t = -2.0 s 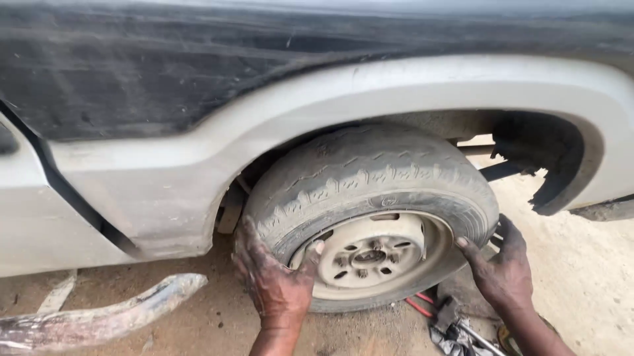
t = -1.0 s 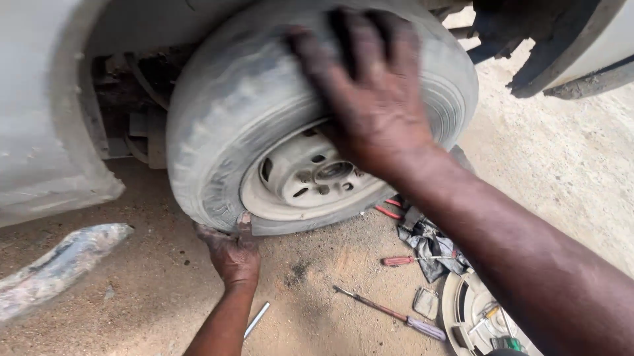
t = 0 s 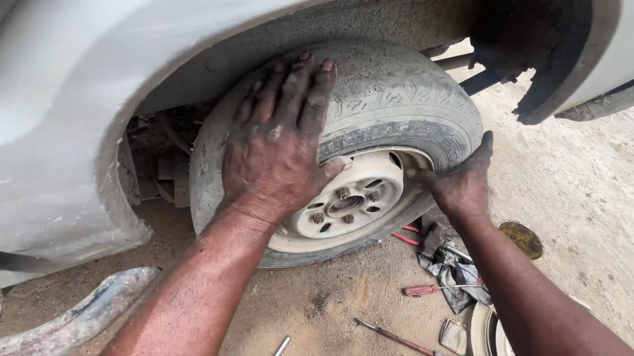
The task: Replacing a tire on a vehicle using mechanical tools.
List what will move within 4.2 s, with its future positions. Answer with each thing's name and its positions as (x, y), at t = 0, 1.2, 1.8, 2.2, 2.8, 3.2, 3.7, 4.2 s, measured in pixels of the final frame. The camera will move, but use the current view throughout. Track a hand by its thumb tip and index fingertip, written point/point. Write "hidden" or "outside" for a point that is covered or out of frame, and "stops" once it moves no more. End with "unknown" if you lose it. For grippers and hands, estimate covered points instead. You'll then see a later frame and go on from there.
wheel with worn tire and cream rim: (339, 178) (342, 167) (350, 176) (329, 174) (332, 176) (339, 167) (339, 170) (339, 160)
right hand: (410, 171)/(489, 132) (374, 262)/(382, 233) (397, 215)/(454, 185) (399, 207)/(454, 149) (408, 203)/(442, 188) (407, 197)/(430, 201) (386, 177)/(466, 133) (399, 203)/(425, 161)

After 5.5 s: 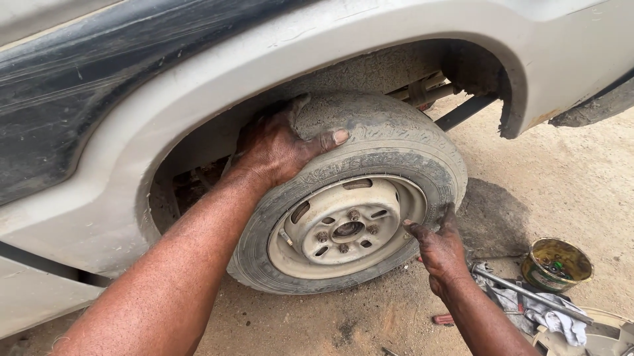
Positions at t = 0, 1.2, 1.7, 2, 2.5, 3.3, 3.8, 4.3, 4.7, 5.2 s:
wheel with worn tire and cream rim: (345, 206) (337, 201) (353, 199) (346, 193) (349, 192) (341, 196) (343, 195) (327, 206) (339, 200) (343, 195)
left hand: (346, 136)/(301, 97) (225, 198)/(207, 177) (298, 223)/(237, 176) (307, 203)/(253, 151) (379, 167)/(392, 82) (280, 233)/(214, 197) (339, 178)/(355, 105) (288, 190)/(266, 127) (296, 189)/(259, 132) (426, 139)/(412, 98)
right hand: (406, 227)/(453, 206) (410, 217)/(452, 173) (412, 221)/(462, 159) (405, 229)/(463, 167) (417, 235)/(454, 205) (398, 236)/(439, 165) (385, 256)/(442, 211) (395, 236)/(438, 187) (388, 239)/(442, 185) (383, 256)/(427, 219)

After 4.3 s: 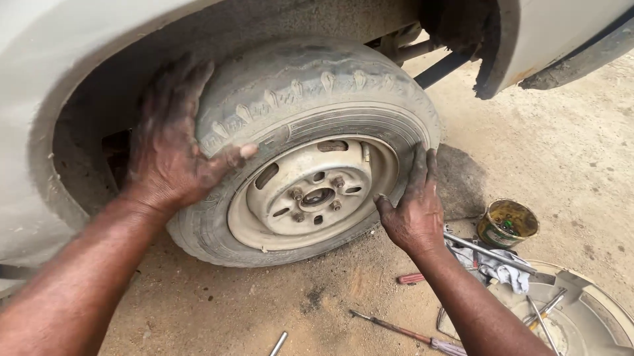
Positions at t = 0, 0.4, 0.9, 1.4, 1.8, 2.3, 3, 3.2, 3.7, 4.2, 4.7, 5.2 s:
wheel with worn tire and cream rim: (307, 170) (320, 164) (324, 159) (322, 166) (319, 162) (319, 166) (318, 159) (317, 159) (302, 154) (294, 165) (285, 164) (305, 167)
round beige hubcap: (540, 314) (540, 314) (540, 314) (540, 314) (540, 314) (540, 314) (540, 314) (540, 314) (540, 314) (540, 314) (524, 328) (564, 341)
left hand: (262, 150)/(230, 71) (271, 150)/(223, 82) (421, 89)/(407, 39) (259, 168)/(218, 82) (321, 128)/(277, 45) (316, 124)/(297, 43) (325, 132)/(303, 35) (335, 93)/(296, 16) (304, 46)/(252, 31) (283, 59)/(244, 39) (263, 61)/(255, 75) (285, 55)/(263, 41)
right hand: (380, 202)/(426, 149) (372, 206)/(431, 145) (366, 224)/(411, 185) (376, 197)/(432, 134) (367, 208)/(438, 156) (383, 202)/(435, 154) (365, 208)/(426, 152) (374, 210)/(432, 156) outside/(323, 329) (535, 279)/(540, 271) (467, 349)/(475, 324) outside

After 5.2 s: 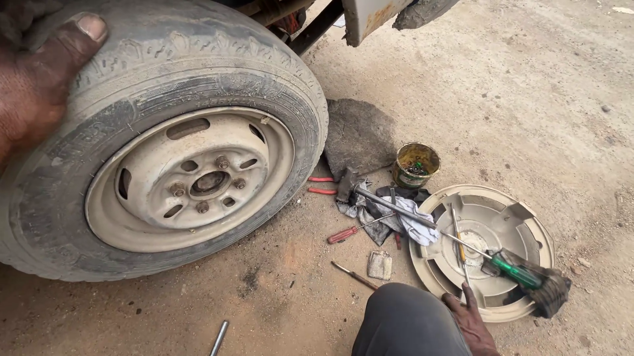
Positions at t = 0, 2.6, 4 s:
wheel with worn tire and cream rim: (183, 156) (217, 126) (242, 132)
metal-handled hammer: (374, 198) (274, 278) (285, 330)
round beige hubcap: (480, 252) hidden (412, 223)
L-shaped steel lug wrench: (212, 340) (212, 340) outside
left hand: (94, 23)/(70, 11) (109, 76)/(56, 31) outside
right hand: (442, 320)/(432, 304) (315, 272)/(310, 262) (318, 307)/(306, 294)

